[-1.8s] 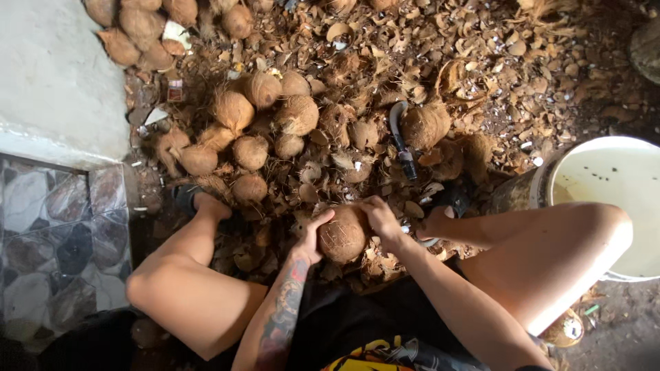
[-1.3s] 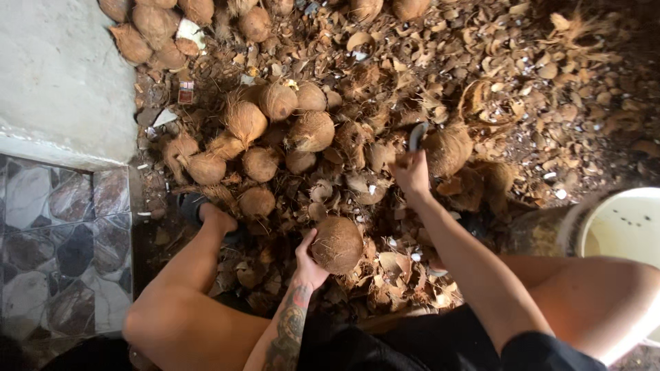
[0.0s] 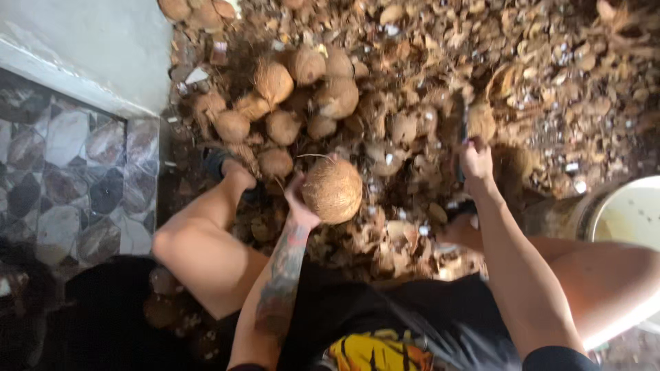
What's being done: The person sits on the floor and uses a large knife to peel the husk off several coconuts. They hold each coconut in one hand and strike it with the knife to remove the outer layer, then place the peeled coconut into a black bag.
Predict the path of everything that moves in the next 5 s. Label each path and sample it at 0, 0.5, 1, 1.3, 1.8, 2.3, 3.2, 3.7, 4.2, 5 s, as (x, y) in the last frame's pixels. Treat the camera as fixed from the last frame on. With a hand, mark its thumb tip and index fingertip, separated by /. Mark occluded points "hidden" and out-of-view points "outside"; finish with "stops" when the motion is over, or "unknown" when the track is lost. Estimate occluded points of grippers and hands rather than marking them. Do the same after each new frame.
brown coconut: (332, 190) (342, 195) (337, 197) (340, 198) (338, 190) (340, 199) (329, 190) (342, 203) (337, 193) (339, 193)
large curved knife: (463, 132) (406, 207) (371, 235) (438, 320) (373, 237) (371, 218) (463, 293) (500, 259) (365, 237) (493, 315)
left hand: (303, 165)/(324, 164) (319, 187)/(342, 189) (317, 176)/(328, 182) (327, 178)/(335, 181) (318, 171)/(335, 172) (313, 174)/(344, 184) (301, 183)/(323, 174) (325, 185)/(337, 184) (314, 176)/(329, 175) (323, 179)/(330, 172)
right hand: (466, 146)/(458, 151) (376, 255)/(384, 265) (380, 278)/(386, 288) (380, 285)/(380, 291) (366, 312)/(375, 323) (384, 267)/(390, 274) (391, 272)/(389, 282) (396, 281)/(397, 290) (375, 284)/(383, 294) (387, 271)/(387, 273)

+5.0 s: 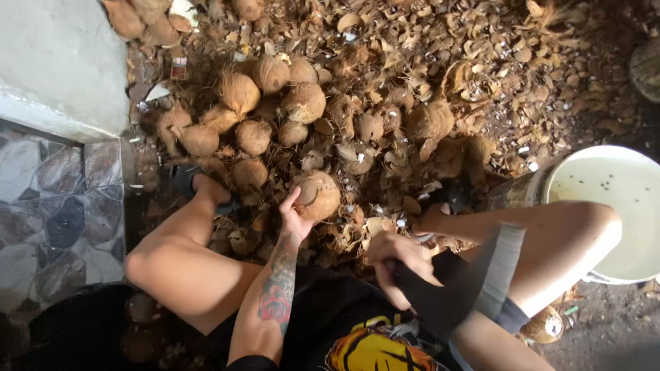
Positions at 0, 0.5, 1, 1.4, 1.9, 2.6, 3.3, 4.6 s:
brown coconut: (316, 195) (313, 194) (304, 186) (318, 196) (312, 196) (313, 197) (314, 199) (305, 192)
large curved knife: (469, 283) (423, 196) (381, 202) (353, 220) (365, 243) (376, 237) (370, 228) (452, 244)
left hand: (299, 182)/(305, 176) (292, 183)/(308, 180) (278, 169)/(304, 162) (301, 176)/(316, 180) (290, 181)/(307, 180) (287, 180)/(302, 178) stops
right hand: (370, 262)/(370, 263) (379, 261)/(381, 268) (377, 247)/(384, 257) (361, 258)/(373, 273) (366, 264)/(368, 259) (375, 259)/(386, 272) (375, 260)/(388, 268) (362, 284)/(373, 292)

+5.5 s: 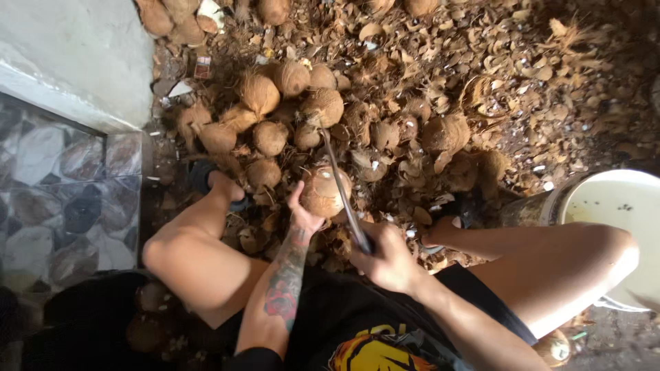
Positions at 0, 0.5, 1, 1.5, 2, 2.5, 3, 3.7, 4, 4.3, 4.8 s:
brown coconut: (324, 192) (325, 188) (335, 179) (514, 93) (646, 139) (619, 187) (643, 198) (607, 212) (603, 211) stops
large curved knife: (343, 196) (364, 210) (436, 150) (621, 215) outside (609, 276) (591, 276) (562, 280) stops
left hand: (299, 177)/(317, 169) (310, 174)/(331, 173) (305, 166)/(324, 160) (490, 51)/(527, 67) outside/(655, 119) (642, 161)/(643, 160) outside (632, 218)/(632, 198) (632, 217)/(627, 197) stops
right hand: (351, 252)/(354, 254) (387, 246)/(400, 253) (426, 209)/(432, 214) (585, 286)/(587, 293) (630, 307)/(629, 309) (561, 309)/(558, 315) (548, 303)/(546, 310) (525, 303)/(522, 306) (522, 301)/(520, 306) (524, 302)/(521, 306) (528, 301)/(526, 310)

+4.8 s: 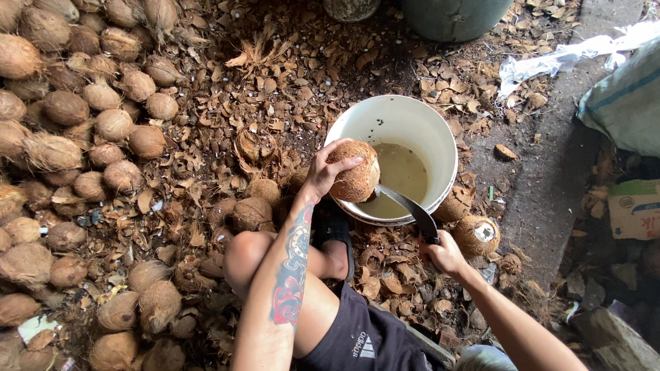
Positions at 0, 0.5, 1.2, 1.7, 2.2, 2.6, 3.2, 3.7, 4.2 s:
left hand: (360, 161)/(353, 140) (361, 162)/(354, 140) (362, 160)/(354, 138) (365, 160)/(357, 139) (365, 160)/(356, 139) (364, 160)/(354, 137) (375, 171)/(362, 137) (377, 189)/(370, 144) (373, 181)/(358, 143)
right hand: (417, 252)/(422, 261) (417, 252)/(422, 261) (415, 253)/(419, 259) (415, 253)/(419, 258) (414, 253)/(417, 256) (414, 251)/(416, 253) (413, 252)/(416, 254) (408, 244)/(411, 258) (406, 243)/(410, 255)

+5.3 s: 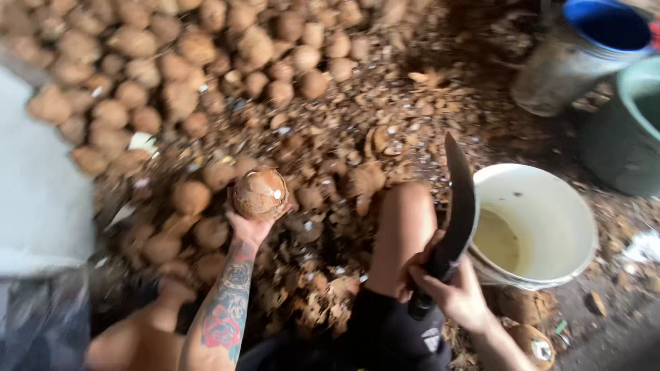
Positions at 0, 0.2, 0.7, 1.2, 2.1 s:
brown coconut: (260, 195) (249, 233) (254, 264) (258, 261) (263, 273)
large curved knife: (459, 211) (340, 231) (362, 274) (307, 277) (307, 279)
left hand: (232, 189)/(259, 177) (214, 233)/(248, 222) (234, 257)/(255, 249) (233, 256)/(252, 251) (241, 262)/(251, 258)
right hand: (412, 268)/(435, 244) (333, 294)/(334, 286) (290, 324)/(299, 321) (304, 314)/(304, 320) (320, 313)/(317, 304)

